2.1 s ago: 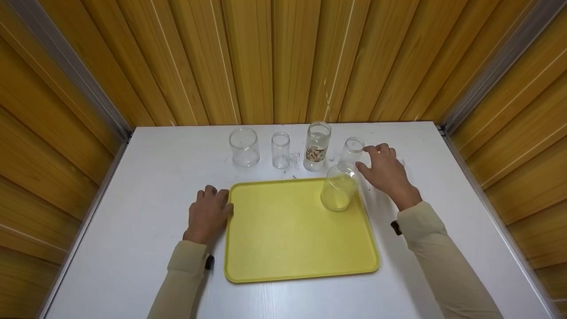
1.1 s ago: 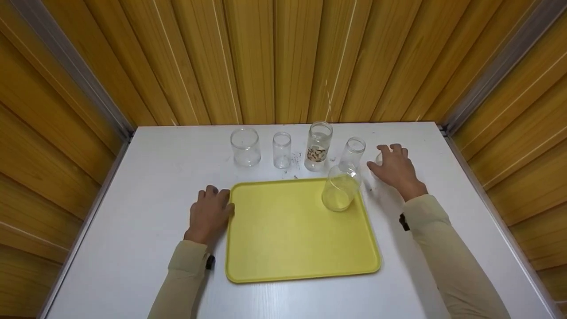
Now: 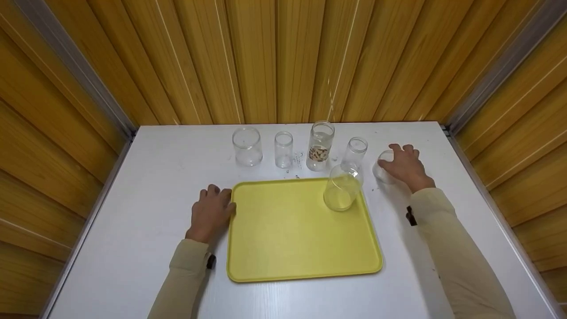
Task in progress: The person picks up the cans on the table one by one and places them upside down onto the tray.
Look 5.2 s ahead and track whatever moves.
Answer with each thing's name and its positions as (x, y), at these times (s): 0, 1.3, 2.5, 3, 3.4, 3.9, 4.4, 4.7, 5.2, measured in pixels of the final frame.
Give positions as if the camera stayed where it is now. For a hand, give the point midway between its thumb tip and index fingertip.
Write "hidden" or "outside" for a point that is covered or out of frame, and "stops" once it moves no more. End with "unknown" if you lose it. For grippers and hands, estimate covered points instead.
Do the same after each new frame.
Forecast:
right hand: (391, 156) (389, 156) (392, 158) (395, 158) (399, 157) (403, 156) (406, 154) stops

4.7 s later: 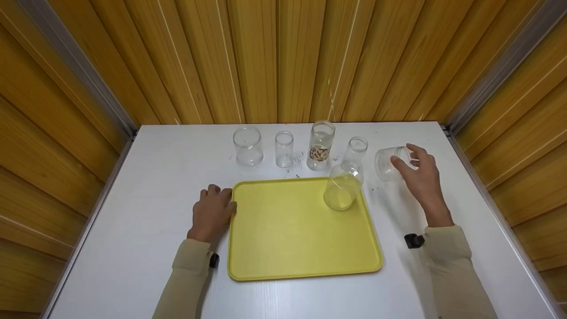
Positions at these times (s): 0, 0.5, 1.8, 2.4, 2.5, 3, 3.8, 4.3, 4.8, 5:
short wide clear jar: (393, 163) (392, 161) (385, 158) (381, 161) (379, 161) (371, 162) (361, 163) (352, 165) (345, 169) (342, 169)
left hand: (237, 199) (238, 199) (237, 200) (237, 196) (237, 194) (241, 176) (262, 161) (285, 158) (305, 163) (309, 164)
right hand: (406, 152) (406, 150) (401, 148) (394, 151) (393, 151) (388, 152) (378, 153) (371, 155) (363, 159) (360, 160)

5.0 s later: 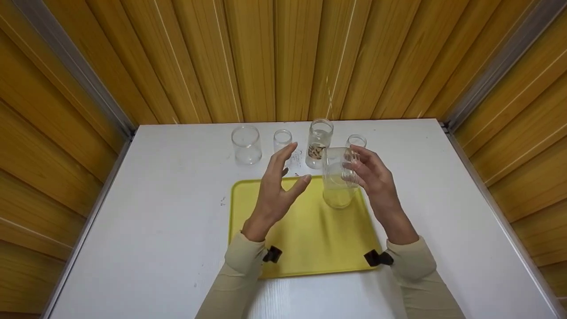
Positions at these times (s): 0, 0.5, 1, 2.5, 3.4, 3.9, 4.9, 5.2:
short wide clear jar: (340, 167) (334, 170) (331, 172) (324, 176) (309, 175) (303, 176) (289, 176) (285, 176)
left hand: (307, 163) (320, 166) (324, 169) (326, 171) (316, 170) (313, 170) (300, 171) (295, 171)
right hand: (358, 158) (352, 161) (347, 163) (344, 166) (361, 160) (372, 158) (375, 172) (373, 177)

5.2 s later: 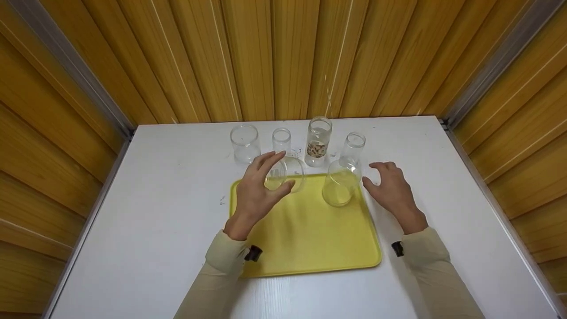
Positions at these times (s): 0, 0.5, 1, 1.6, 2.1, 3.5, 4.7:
short wide clear jar: (283, 175) (278, 176) (275, 177) (271, 179) (266, 180) (253, 188) (250, 192)
left hand: (294, 170) (287, 170) (285, 171) (282, 172) (278, 174) (267, 182) (264, 187)
right hand: (372, 175) (370, 182) (369, 188) (368, 193) stops

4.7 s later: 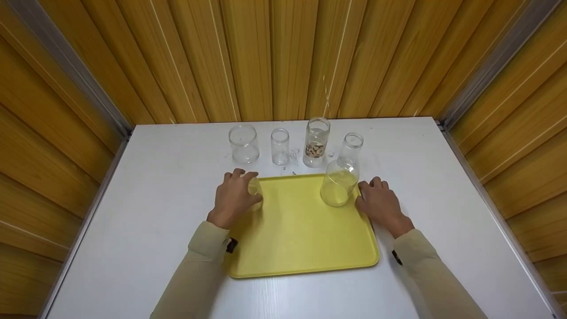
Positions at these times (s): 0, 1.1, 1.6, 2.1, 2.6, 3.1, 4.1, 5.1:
left hand: (262, 187) (261, 188) (262, 188) (262, 187) (261, 187) (262, 187) (268, 174) (279, 158)

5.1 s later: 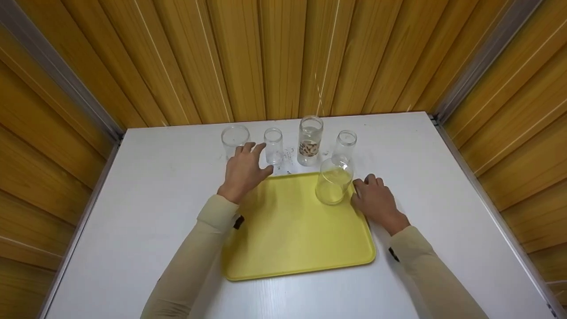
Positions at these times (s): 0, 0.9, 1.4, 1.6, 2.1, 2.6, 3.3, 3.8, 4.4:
left hand: (273, 158) (279, 146) (282, 139) (283, 137) (285, 137) (287, 138) (285, 140) (283, 141) (278, 140)

